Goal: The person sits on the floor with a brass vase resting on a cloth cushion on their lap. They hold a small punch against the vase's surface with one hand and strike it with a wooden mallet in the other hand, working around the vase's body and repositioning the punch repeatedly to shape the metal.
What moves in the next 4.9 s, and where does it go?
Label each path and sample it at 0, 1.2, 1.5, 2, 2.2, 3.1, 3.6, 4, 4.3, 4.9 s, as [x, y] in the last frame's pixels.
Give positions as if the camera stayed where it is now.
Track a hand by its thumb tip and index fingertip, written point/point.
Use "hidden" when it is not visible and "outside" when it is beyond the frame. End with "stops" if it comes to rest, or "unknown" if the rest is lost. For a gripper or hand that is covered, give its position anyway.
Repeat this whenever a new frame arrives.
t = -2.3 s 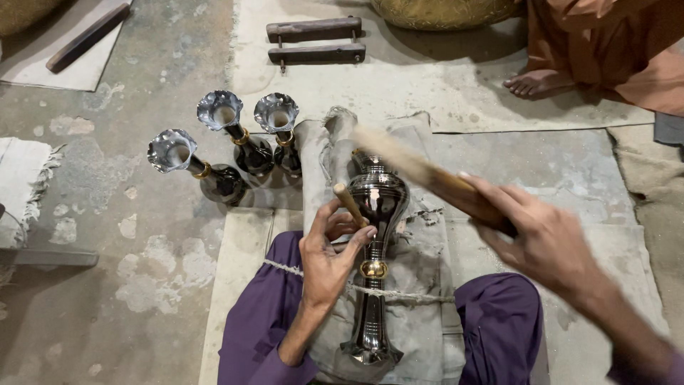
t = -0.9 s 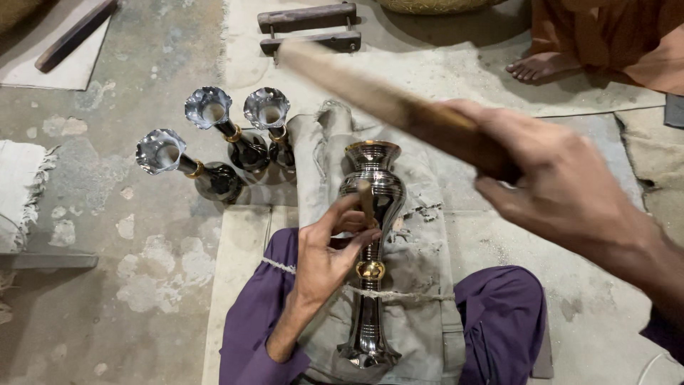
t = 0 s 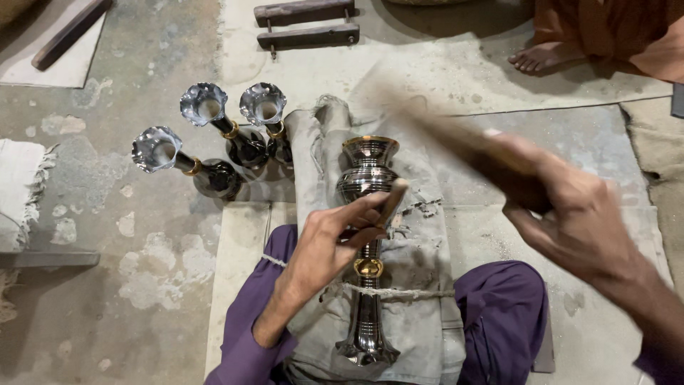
wooden mallet stick: [476, 150] [497, 222] [459, 217] [489, 218] [452, 219] [484, 227] [503, 185] [477, 204] [476, 198] [458, 161]
small punch: [391, 204] [398, 213] [411, 225] [413, 218] [422, 217] [419, 218] [400, 208] [391, 206] [357, 209] [357, 211]
left hand: [377, 234]/[383, 194] [378, 239]/[402, 200] [381, 243]/[410, 210] [387, 241]/[410, 204] [387, 237]/[414, 208] [380, 228]/[409, 206] [377, 235]/[394, 193] [376, 231]/[381, 191] [369, 231]/[348, 195] [372, 233]/[354, 200]
right hand: [513, 190]/[502, 132] [506, 259]/[518, 219] [484, 258]/[486, 216] [500, 257]/[510, 210] [467, 265]/[471, 217] [493, 262]/[501, 219] [511, 230]/[530, 175] [507, 230]/[504, 180] [495, 227]/[471, 180] [487, 179]/[463, 132]

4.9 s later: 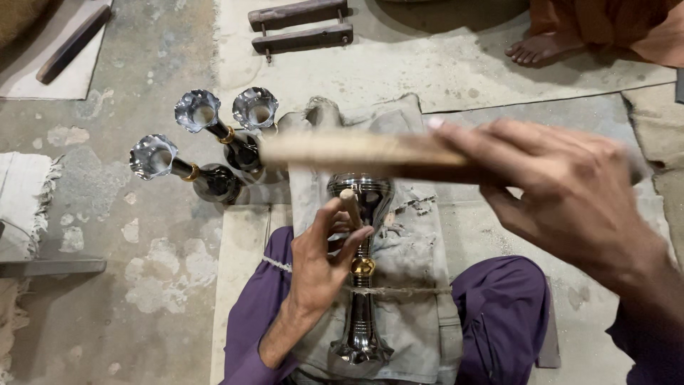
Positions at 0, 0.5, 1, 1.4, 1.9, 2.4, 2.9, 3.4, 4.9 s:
wooden mallet stick: [449, 158] [455, 156] [480, 160] [483, 174] [511, 189] [523, 195] [494, 252] [473, 255] [540, 282]
small punch: [353, 211] [371, 203] [386, 201] [385, 200] [405, 210] [407, 211] [415, 222] [417, 225] [362, 191]
left hand: [368, 232]/[350, 200] [359, 230]/[361, 189] [371, 227]/[376, 186] [374, 228]/[376, 187] [369, 232]/[401, 193] [376, 228]/[403, 194] [374, 227]/[414, 205] [385, 236]/[418, 210] [368, 219]/[358, 174]
right hand: [480, 175]/[453, 129] [499, 176]/[479, 133] [507, 208]/[506, 149] [507, 199]/[500, 154] [496, 235]/[509, 193] [498, 245]/[510, 209] [479, 271]/[493, 236] [475, 287]/[490, 249] [435, 311]/[451, 303]

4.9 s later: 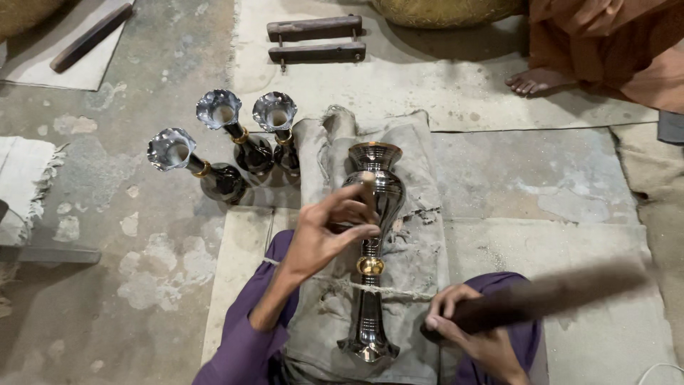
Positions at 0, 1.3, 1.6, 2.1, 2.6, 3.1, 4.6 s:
wooden mallet stick: [534, 301] [547, 194] [517, 210] [504, 168] [516, 185] [522, 220] [506, 200]
small punch: [369, 199] [417, 213] [413, 206] [390, 201] [399, 204] [425, 229] [396, 208]
left hand: [372, 227]/[366, 183] [391, 237]/[412, 198] [392, 235]/[403, 196] [387, 229]/[380, 189] [390, 230]/[398, 192] [391, 244]/[425, 219] [382, 235]/[394, 199]
right hand: [430, 323]/[447, 316] [543, 232]/[565, 177] [552, 240]/[533, 191] [534, 208]/[518, 148] [545, 211]/[525, 165] [517, 251]/[535, 208] [538, 233]/[533, 175]

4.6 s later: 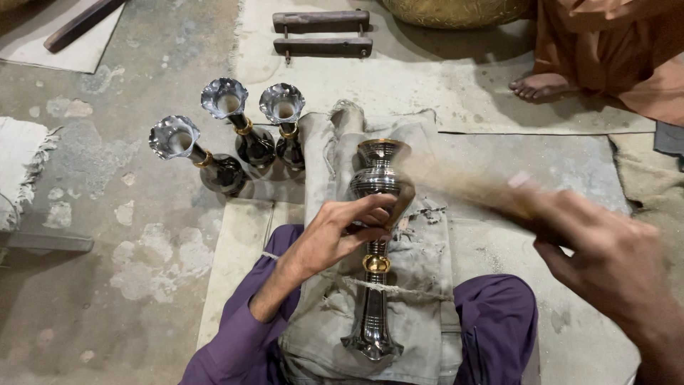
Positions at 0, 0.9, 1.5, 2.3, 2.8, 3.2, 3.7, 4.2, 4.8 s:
wooden mallet stick: [508, 203] [531, 236] [480, 187] [496, 170] [500, 176] [498, 190] [499, 191] [494, 184] [529, 208]
small punch: [400, 206] [411, 221] [381, 197] [378, 199] [378, 198] [379, 201] [380, 201] [379, 200] [357, 195]
left hand: [384, 233]/[398, 197] [384, 239]/[409, 210] [378, 227]/[374, 186] [374, 226]/[373, 188] [374, 226]/[373, 187] [372, 225]/[374, 188] [373, 226]/[375, 188] [373, 228]/[373, 190] [366, 223]/[360, 186]
right hand: [538, 237]/[536, 180] [517, 256]/[528, 232] [511, 216]/[481, 167] [545, 201]/[512, 145] [547, 208]/[520, 154] [551, 215]/[531, 160] [547, 220]/[520, 167] [536, 217]/[512, 162] [495, 259]/[505, 218]

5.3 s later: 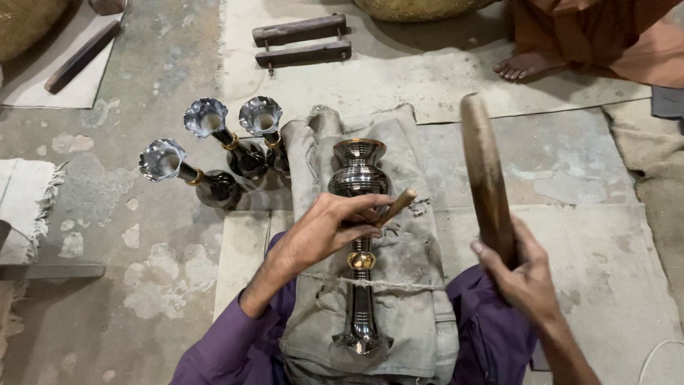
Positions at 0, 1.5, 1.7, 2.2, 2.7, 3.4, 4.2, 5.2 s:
wooden mallet stick: [489, 192] [458, 207] [470, 200] [502, 154] [506, 160] [510, 179] [502, 207] [500, 215]
small punch: [394, 209] [384, 198] [381, 196] [381, 196] [385, 195] stops
left hand: [376, 232]/[392, 195] [372, 226]/[377, 187] [373, 225]/[376, 186] [371, 226]/[375, 185] [374, 226]/[378, 186] stops
right hand: [477, 251]/[485, 226] [483, 238]/[473, 196] [492, 222]/[476, 182] [513, 206]/[509, 153] [518, 216]/[512, 163] [520, 228]/[520, 173] [514, 230]/[517, 180] [515, 246]/[509, 199]

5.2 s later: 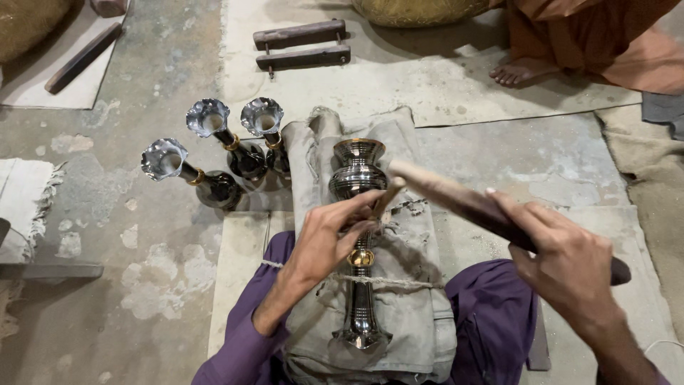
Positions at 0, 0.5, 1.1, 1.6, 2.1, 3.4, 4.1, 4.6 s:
wooden mallet stick: [497, 217] [390, 302] [416, 256] [415, 233] [417, 294] [480, 202] [470, 183] [457, 177]
small punch: [386, 200] [334, 315] [333, 299] [329, 246] [313, 274] [374, 233] [381, 234] [374, 233]
thin rope: [357, 278] [357, 278] [357, 278] [350, 236] [290, 260] stops
left hand: [369, 224]/[379, 188] [325, 350]/[337, 306] [328, 333]/[337, 290] [330, 281]/[335, 236] [343, 296]/[319, 266] [375, 265]/[367, 226] stops
right hand: [512, 247]/[505, 201] [397, 335]/[401, 298] [427, 308]/[413, 258] [404, 268]/[416, 214] [408, 348]/[407, 284] [485, 260]/[490, 210] [492, 223]/[472, 168] [498, 210]/[474, 166]

